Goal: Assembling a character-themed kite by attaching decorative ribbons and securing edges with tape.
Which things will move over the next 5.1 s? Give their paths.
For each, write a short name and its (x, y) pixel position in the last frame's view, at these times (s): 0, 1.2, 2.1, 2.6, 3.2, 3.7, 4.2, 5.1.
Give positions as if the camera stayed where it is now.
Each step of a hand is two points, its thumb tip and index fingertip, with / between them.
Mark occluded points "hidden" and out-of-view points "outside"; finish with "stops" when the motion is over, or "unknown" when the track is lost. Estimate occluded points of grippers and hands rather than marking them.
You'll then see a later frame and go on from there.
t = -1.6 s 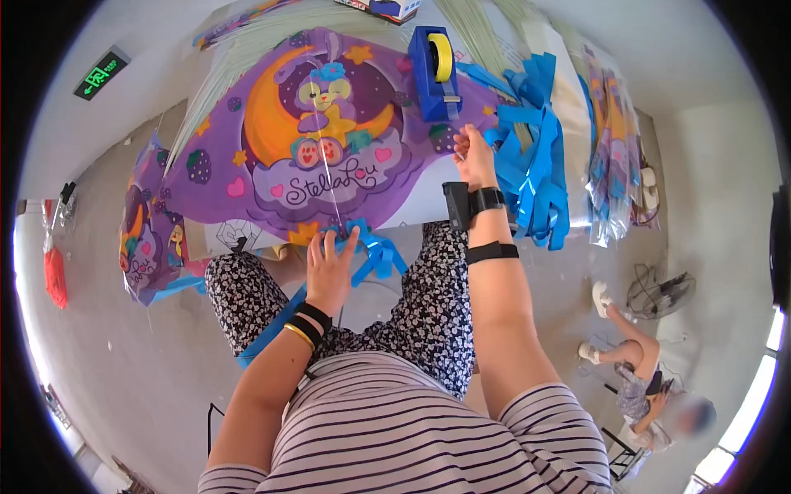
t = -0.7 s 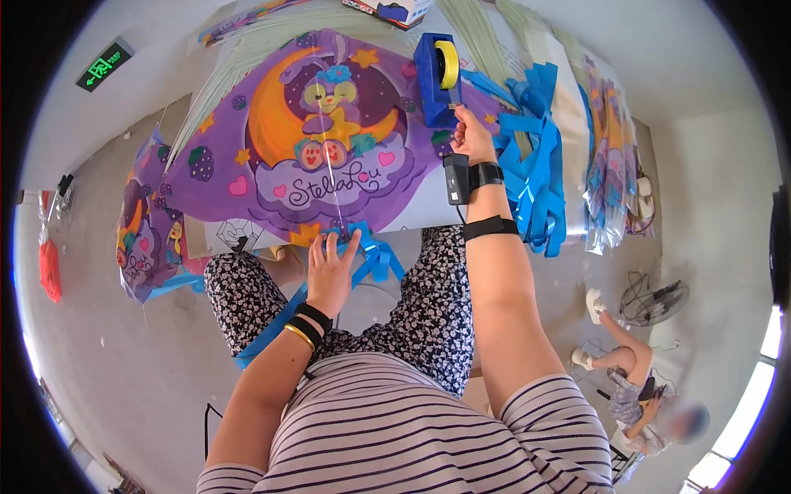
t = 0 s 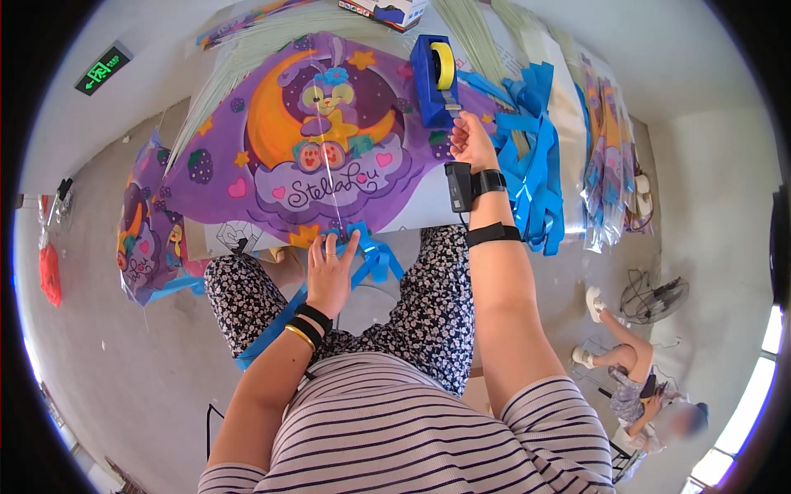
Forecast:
blue ribbon kite tail: (376, 254) (371, 272) (371, 278) (370, 268) (369, 267) (371, 265) (354, 255) (345, 264)
piece of clear tape: (454, 111) (346, 192) (346, 184) hidden hidden hidden hidden hidden
left hand: (339, 267)/(355, 232) (348, 263)/(361, 228) (350, 260)/(360, 228) (348, 259)/(358, 228) (349, 261)/(340, 220) (304, 258)/(291, 237) (317, 235)/(321, 239) (256, 254)/(254, 249)
right hand: (463, 110)/(454, 121) (360, 214)/(361, 214) (365, 208)/(356, 199) (365, 203)/(386, 177) (414, 216)/(424, 214) (402, 233)/(398, 230) (358, 244)/(359, 238) (386, 253)/(390, 251)

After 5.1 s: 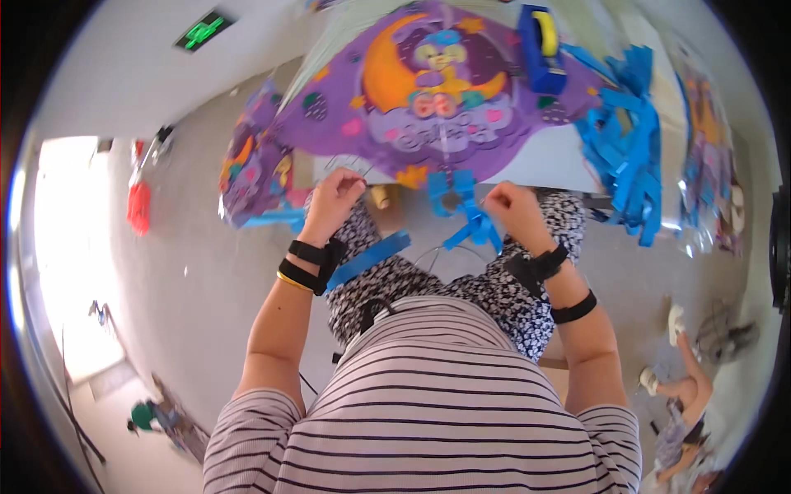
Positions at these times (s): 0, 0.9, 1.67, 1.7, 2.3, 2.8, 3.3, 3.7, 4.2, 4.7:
blue ribbon strip: hidden (361, 275) (304, 278) (303, 276) (373, 214) (300, 167) (319, 194) (324, 178) (322, 179) (339, 185)
left hand: (361, 185)/(360, 181) (350, 292)/(355, 288) (223, 251)/(244, 245) (220, 247)/(241, 244) (354, 197)/(379, 198) (216, 131)/(227, 118) (253, 152)/(260, 142) (301, 154)/(294, 151) (308, 162)/(298, 160) (332, 177)/(320, 179)
right hand: (487, 202)/(490, 201) (367, 267)/(371, 262) (383, 296)/(385, 289) (387, 294)/(388, 288) (380, 226)/(384, 225) (385, 215)/(391, 211) (423, 156)/(421, 153) (350, 172)/(347, 142) (410, 182)/(393, 149) (427, 172)/(418, 151)

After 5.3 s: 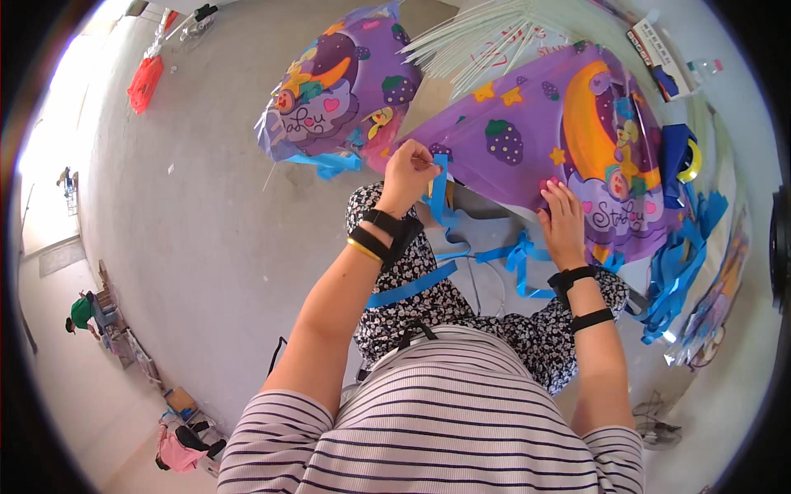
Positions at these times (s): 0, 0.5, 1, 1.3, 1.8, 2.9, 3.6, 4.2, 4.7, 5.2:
blue ribbon strip: (439, 191) (438, 168) (438, 171) (439, 171) (437, 168) (445, 196) (438, 153) (425, 150) (421, 150) hidden
left hand: (438, 171)/(428, 164) (435, 163)/(419, 156) (436, 165)/(419, 156) (438, 164)/(420, 154) (431, 169)/(417, 161) (441, 208)/(438, 165) (445, 200)/(437, 161) (425, 199)/(424, 157) (425, 198)/(420, 157) unknown
right hand: (543, 211)/(545, 191) (529, 194)/(529, 177) (461, 172)/(444, 152) (458, 172)/(445, 151) (457, 173)/(445, 153) (456, 170)/(444, 152) (628, 196)/(628, 189) (679, 188)/(674, 186) (673, 182)/(672, 193) (669, 189)/(669, 193)

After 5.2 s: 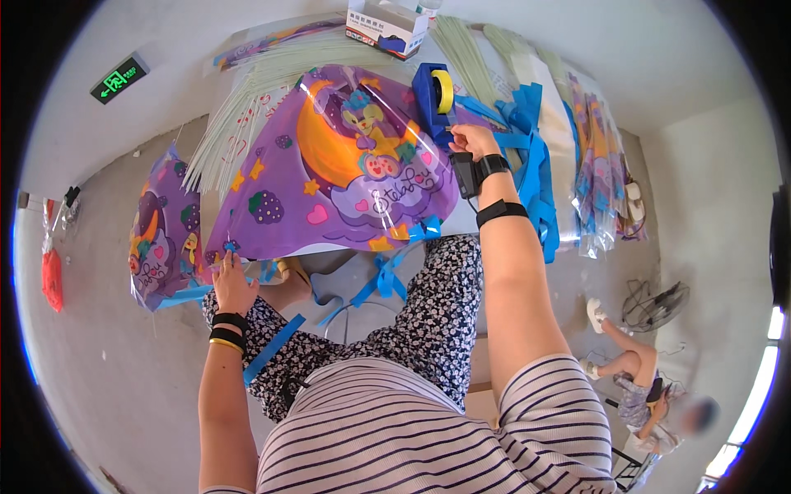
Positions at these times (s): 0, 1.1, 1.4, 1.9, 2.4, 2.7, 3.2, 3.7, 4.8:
piece of clear tape: (449, 125) (452, 137) (461, 158) (349, 190) (233, 235) (235, 240) (237, 240) (235, 240) (248, 236)
right hand: (450, 127)/(452, 131) (451, 138)/(463, 134) (465, 146)/(463, 150) (453, 155)/(459, 158) (243, 228)/(244, 226) (239, 232)/(241, 230) (240, 230)/(242, 230) (236, 228)/(236, 229) (247, 228)/(241, 222)

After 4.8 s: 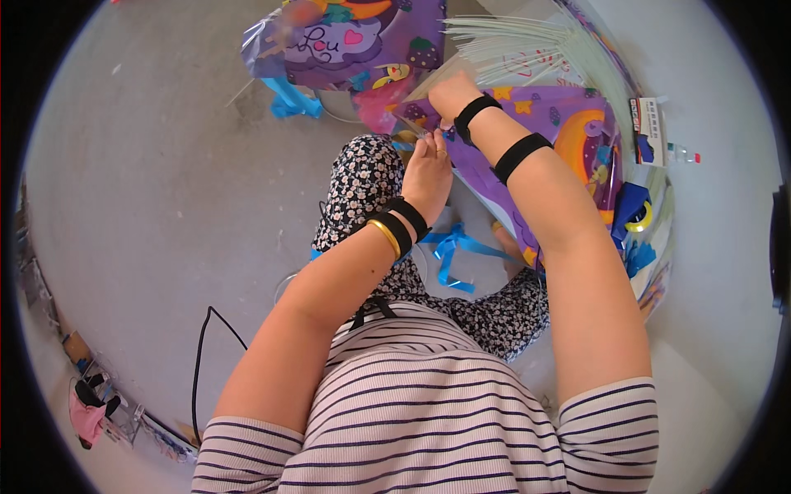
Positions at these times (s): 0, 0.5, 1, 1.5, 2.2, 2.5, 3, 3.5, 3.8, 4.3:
purple cartoon kite: (573, 167) (573, 167) (573, 167) (573, 167) (573, 167) (573, 167) (573, 167) (568, 183) (563, 183) (556, 174)
blue ribbon strip: (445, 133) (445, 131) (443, 128) (435, 133) (424, 140) (427, 141) (433, 141) (420, 114) (410, 95) (410, 95)
left hand: (436, 170)/(437, 142) (436, 169)/(438, 143) (432, 175)/(437, 142) (420, 163)/(438, 122) (410, 125)/(411, 110) (428, 126)/(422, 130) (423, 140)/(424, 112) (445, 156)/(453, 122) (464, 188)/(484, 147) (472, 200)/(501, 166)
right hand: (447, 119)/(447, 108) (468, 137)/(461, 133) (467, 146)/(456, 129) (468, 148)/(461, 130) (474, 146)/(465, 137) (466, 152)/(458, 144) (467, 157)/(459, 148) (542, 232)/(549, 226) (573, 290)/(580, 288) (566, 290)/(573, 287)

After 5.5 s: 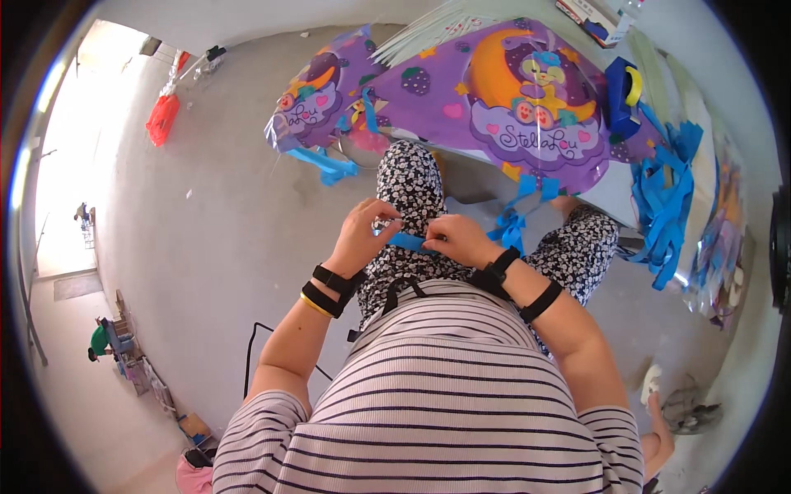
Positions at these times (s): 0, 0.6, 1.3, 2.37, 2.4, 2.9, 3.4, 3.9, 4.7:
blue ribbon strip: hidden hidden hidden (453, 216) (455, 214) (491, 195) (430, 214) (426, 223) (437, 234)
left hand: (396, 224)/(396, 217) (412, 210)/(416, 196) (406, 190)/(407, 190) (412, 186)/(413, 180) (412, 187)/(413, 180) (468, 230)/(468, 214) (329, 206)/(324, 214) (399, 246)/(397, 205) (403, 225)/(404, 216)
right hand: (424, 247)/(435, 242) (461, 219)/(461, 219) (462, 246)/(465, 246) (454, 212)/(454, 211) (455, 210)/(455, 209) (537, 191)/(523, 175) (559, 234)/(540, 215) (464, 261)/(470, 232) (473, 229)/(470, 231)

